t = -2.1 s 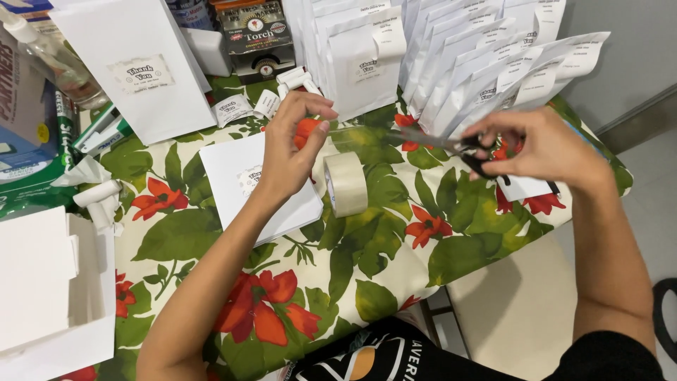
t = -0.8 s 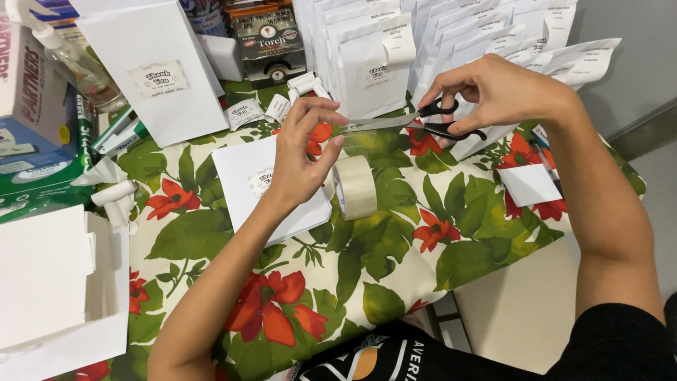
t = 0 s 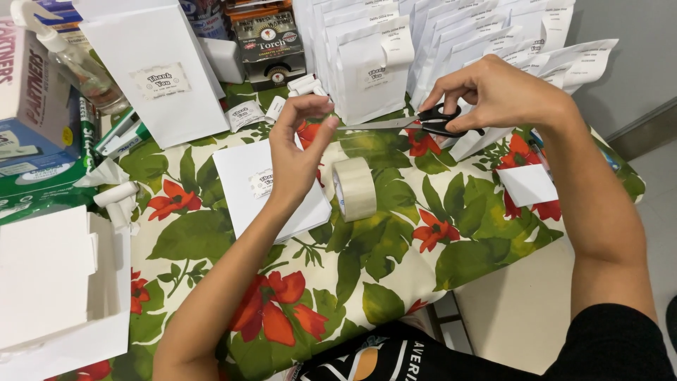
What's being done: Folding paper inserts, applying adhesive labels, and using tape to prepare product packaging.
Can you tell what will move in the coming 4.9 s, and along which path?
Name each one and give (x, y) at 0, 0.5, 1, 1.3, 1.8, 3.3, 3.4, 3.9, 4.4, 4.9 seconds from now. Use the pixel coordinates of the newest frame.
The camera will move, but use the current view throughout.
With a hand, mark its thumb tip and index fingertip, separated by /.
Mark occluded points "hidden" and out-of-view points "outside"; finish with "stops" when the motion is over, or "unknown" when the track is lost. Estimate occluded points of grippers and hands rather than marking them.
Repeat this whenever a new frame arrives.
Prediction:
black-handled scissors: (415, 123) (415, 124) (416, 127) (411, 127) (411, 127) (406, 122) (402, 121) (413, 103) (423, 173) (417, 171)
roll of clear packing tape: (353, 188) (353, 188) (354, 188) (356, 188) (356, 189) (353, 187) (353, 189) (360, 189) (351, 160) (325, 154)
left hand: (334, 120)/(326, 106) (344, 127)/(318, 106) (342, 129)/(317, 106) (343, 130)/(320, 104) (344, 131)/(318, 102) (356, 174)/(294, 117) (357, 179)/(298, 122) (365, 207)/(336, 129) (340, 189)/(343, 125) (307, 202)/(283, 140)
right hand: (448, 130)/(426, 114) (446, 133)/(423, 114) (459, 142)/(422, 111) (449, 140)/(415, 113) (449, 138)/(416, 112) (438, 131)/(417, 113) (434, 129)/(414, 112) (425, 129)/(425, 103) (436, 196)/(436, 190) (344, 163)/(342, 146)

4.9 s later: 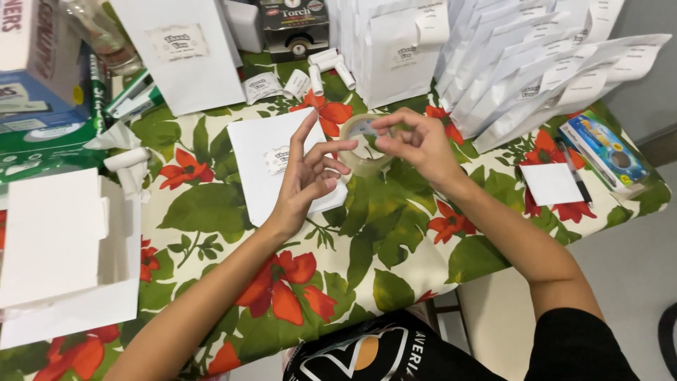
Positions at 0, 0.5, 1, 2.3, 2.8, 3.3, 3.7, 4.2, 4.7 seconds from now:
small strip of clear tape: (363, 135) (339, 140) (330, 148) (311, 142) (305, 142) (309, 127) (304, 140) (302, 156) (302, 155)
left hand: (335, 181)/(314, 114) (314, 200)/(273, 132) (287, 194)/(262, 141) (313, 203)/(295, 156) stops
right hand: (374, 143)/(373, 125) (349, 130)/(350, 132) (339, 155)/(339, 131) (322, 136)/(316, 133) (306, 131)/(310, 142) (314, 120)/(314, 118) (308, 134)/(310, 133) (300, 141)/(304, 156) (302, 145)/(304, 154)

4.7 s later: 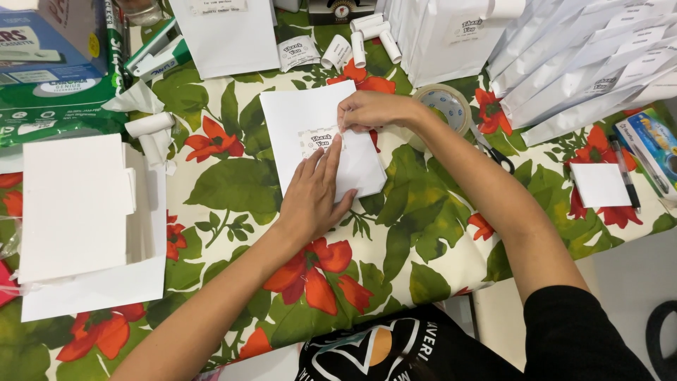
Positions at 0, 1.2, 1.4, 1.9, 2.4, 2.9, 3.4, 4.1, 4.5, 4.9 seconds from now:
small strip of clear tape: hidden hidden hidden (335, 119) (354, 87) (293, 133) (288, 144) (292, 146) stops
left hand: (353, 190)/(334, 136) (354, 190)/(339, 140) (354, 189)/(334, 137) (355, 189)/(331, 137) (353, 188)/(325, 136) (354, 194)/(345, 149) (366, 205)/(347, 152) stops
right hand: (343, 125)/(343, 134) (335, 118)/(352, 103) (339, 123)/(352, 104) (339, 118)/(333, 105) (352, 77)/(359, 78) (291, 124)/(304, 124) (287, 138)/(300, 139) (292, 142)/(301, 139) (300, 155)/(301, 140) (300, 161)/(301, 134)

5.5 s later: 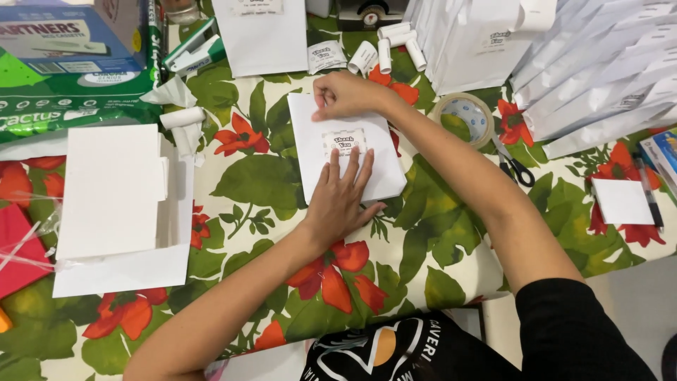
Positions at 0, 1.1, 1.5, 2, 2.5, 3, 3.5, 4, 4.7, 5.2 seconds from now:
black-handled scissors: (508, 160) (508, 160) (508, 160) (508, 160) (508, 160) (508, 160) (508, 160) (508, 160) (514, 166) (523, 180)
roll of clear packing tape: (463, 121) (471, 123) (473, 133) (465, 145) (455, 138) (468, 144) (486, 149) (476, 148) (490, 140) (486, 147)
left hand: (386, 206)/(371, 152) (463, 158)/(466, 139) (476, 158)/(465, 144) (469, 160)/(456, 152) (464, 130)/(423, 148) (471, 127)/(447, 107) (494, 100)/(489, 94) (478, 80)/(475, 81) (510, 84)/(502, 84) (510, 85)/(501, 85)
right hand: (315, 123)/(324, 111) (507, 153)/(517, 140) (520, 124)/(522, 123) (478, 111)/(492, 106) (489, 89)/(505, 92) (492, 97)/(502, 87) (513, 102)/(510, 88) (566, 127)/(582, 108) (532, 191)/(539, 165) (565, 206)/(555, 181)

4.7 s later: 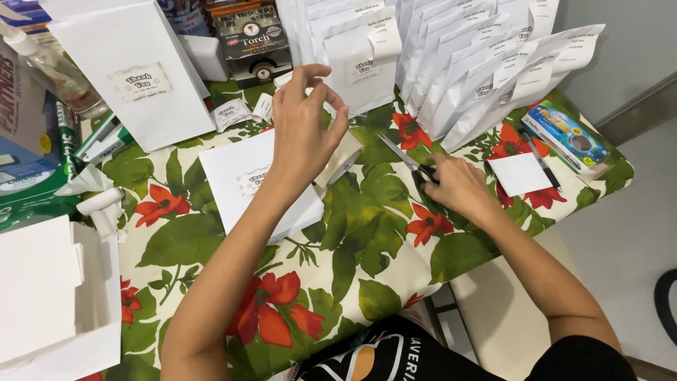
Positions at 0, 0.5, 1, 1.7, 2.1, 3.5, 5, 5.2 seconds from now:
black-handled scissors: (417, 167) (425, 178) (415, 130) (406, 131) (408, 133) (416, 132) (386, 158) (388, 155)
roll of clear packing tape: (338, 159) (339, 165) (338, 169) (336, 172) (336, 170) (339, 177) (346, 172) (346, 167)
left hand: (343, 109)/(337, 111) (344, 110)/(337, 112) (341, 120)/(337, 120) (339, 121)/(334, 121) (338, 119)/(334, 119) (328, 157)/(310, 114) (327, 130)/(311, 111) (326, 127)/(304, 112)
right hand: (427, 187)/(429, 163) (454, 194)/(442, 174) (435, 171)/(428, 122) (428, 164)/(418, 123) (440, 151)/(420, 126) (406, 164)/(409, 134) (359, 187)/(381, 159) (361, 185)/(380, 156)

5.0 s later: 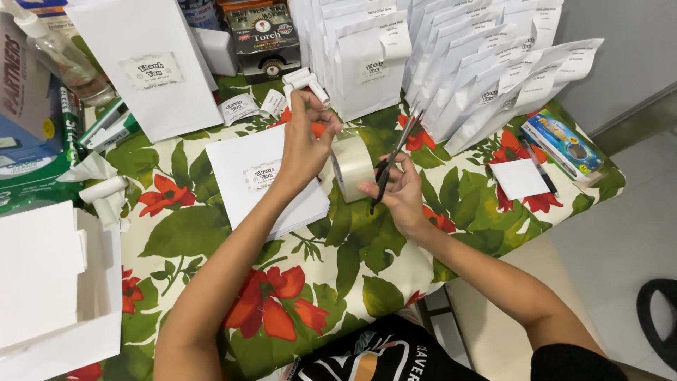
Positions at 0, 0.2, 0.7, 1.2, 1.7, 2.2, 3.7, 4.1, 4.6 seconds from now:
black-handled scissors: (391, 157) (393, 153) (385, 147) (382, 145) (389, 138) (440, 118) (432, 135) (411, 164) (408, 168)
roll of clear packing tape: (352, 168) (353, 162) (362, 161) (362, 164) (362, 160) (369, 160) (365, 177) (365, 177) (349, 182)
small strip of clear tape: hidden hidden hidden hidden hidden hidden (296, 46) (259, 96) (270, 117)
left hand: (335, 126)/(321, 106) (335, 122)/(316, 106) (361, 116)/(344, 91) (373, 109)/(370, 88) (372, 101)/(363, 50) (368, 105)/(368, 41) (347, 132)/(294, 65) (321, 171)/(268, 98) (314, 179)/(270, 121)
right hand: (363, 184)/(385, 157) (366, 182)/(385, 154) (363, 168)/(385, 147) (361, 163)/(381, 149) (373, 161)/(384, 143) (457, 153)/(454, 110) (435, 168)/(443, 141) (417, 190)/(414, 180) (355, 215)/(358, 198)

